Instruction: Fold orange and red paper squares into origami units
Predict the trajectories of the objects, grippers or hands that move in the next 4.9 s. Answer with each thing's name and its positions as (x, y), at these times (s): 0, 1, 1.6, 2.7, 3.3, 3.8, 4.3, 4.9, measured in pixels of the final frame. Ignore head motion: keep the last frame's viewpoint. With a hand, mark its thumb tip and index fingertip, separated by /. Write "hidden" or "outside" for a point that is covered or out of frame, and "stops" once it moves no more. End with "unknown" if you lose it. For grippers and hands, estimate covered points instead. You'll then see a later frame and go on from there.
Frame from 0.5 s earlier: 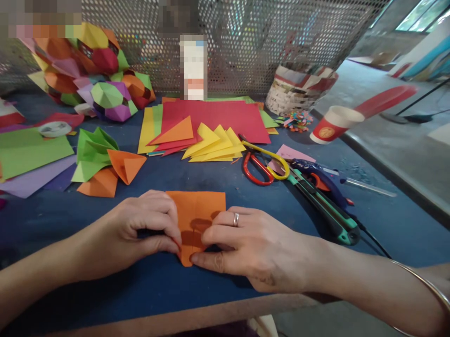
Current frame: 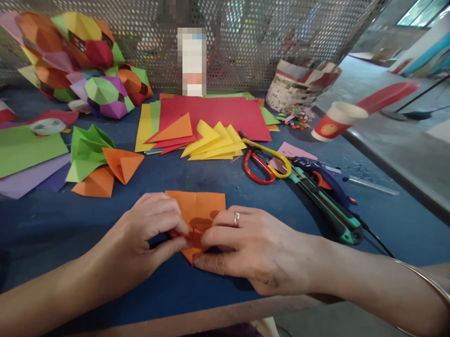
left hand: (186, 231)/(179, 245) (192, 232)/(181, 244) (185, 225)/(174, 233) (171, 211)/(163, 201) (148, 277)/(182, 274) (147, 266)/(171, 253) (140, 221)/(162, 218) (186, 280)/(207, 255)
right hand: (213, 260)/(191, 263) (210, 277)/(179, 262) (210, 276)/(184, 267) (214, 268)/(182, 269) (211, 274)/(180, 268) (207, 299)/(182, 267) (209, 278)/(181, 266) (239, 196)/(212, 185)

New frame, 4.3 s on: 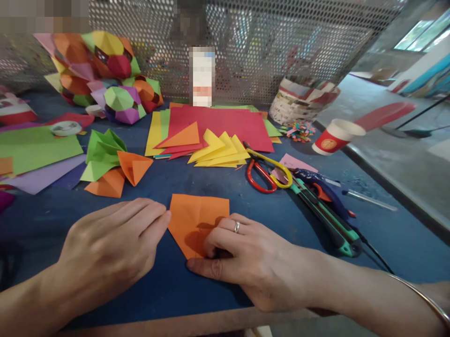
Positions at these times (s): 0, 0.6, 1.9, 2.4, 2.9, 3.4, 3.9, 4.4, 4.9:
orange origami paper: (197, 222) (201, 219) (205, 231) (202, 229) (202, 225) (203, 224) (204, 224) (209, 223) (200, 204)
left hand: (153, 220)/(171, 219) (192, 279)/(212, 257) (165, 279)/(206, 275) (166, 284)/(208, 276) unknown
right hand: (212, 280)/(186, 267) (243, 203)/(217, 190) (223, 252)/(227, 257) (207, 234)/(221, 237) (207, 234)/(222, 237) (205, 245)/(217, 222) (224, 216)/(217, 200) (233, 206)/(222, 202) (224, 210)/(212, 213)

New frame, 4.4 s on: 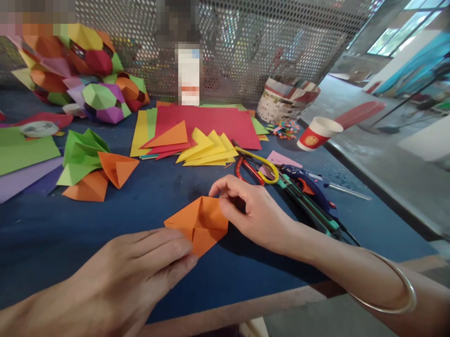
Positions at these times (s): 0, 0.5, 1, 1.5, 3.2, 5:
orange origami paper: (198, 223) (188, 203) (190, 226) (190, 224) (192, 224) (174, 163)
left hand: (166, 270)/(198, 265) (150, 243)/(177, 230) (159, 255)/(189, 252) (148, 268)/(190, 259) (158, 267)/(192, 274) (165, 156)/(162, 143)
right hand: (222, 204)/(210, 201) (212, 209)/(200, 212) (207, 252)/(210, 263) (200, 227)/(209, 235) (223, 223)/(208, 205) (176, 180)/(176, 175)

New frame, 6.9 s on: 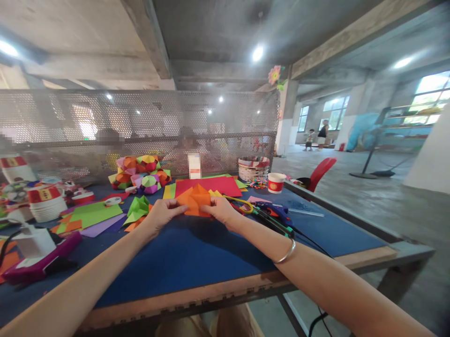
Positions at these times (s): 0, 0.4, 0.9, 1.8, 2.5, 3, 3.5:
orange origami paper: (194, 201) (194, 201) (195, 203) (195, 205) (195, 206) (195, 212) (194, 213)
left hand: (188, 206)/(187, 206) (188, 204)/(187, 204) (187, 202)/(187, 202) (191, 202)/(188, 195) (188, 204)/(186, 209) (191, 210)/(192, 212) (191, 213)/(194, 217)
right hand: (194, 207)/(195, 205) (191, 208)/(192, 206) (190, 209)/(191, 208) (189, 212)/(190, 210) (187, 212)/(188, 209) (187, 218)/(189, 214) (187, 220)/(188, 216)

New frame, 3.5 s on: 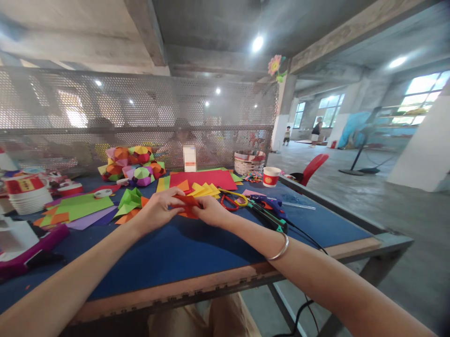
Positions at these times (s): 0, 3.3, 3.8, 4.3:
right hand: (180, 212)/(182, 208) (185, 203)/(187, 199) (185, 203)/(187, 198) (186, 200)/(188, 195)

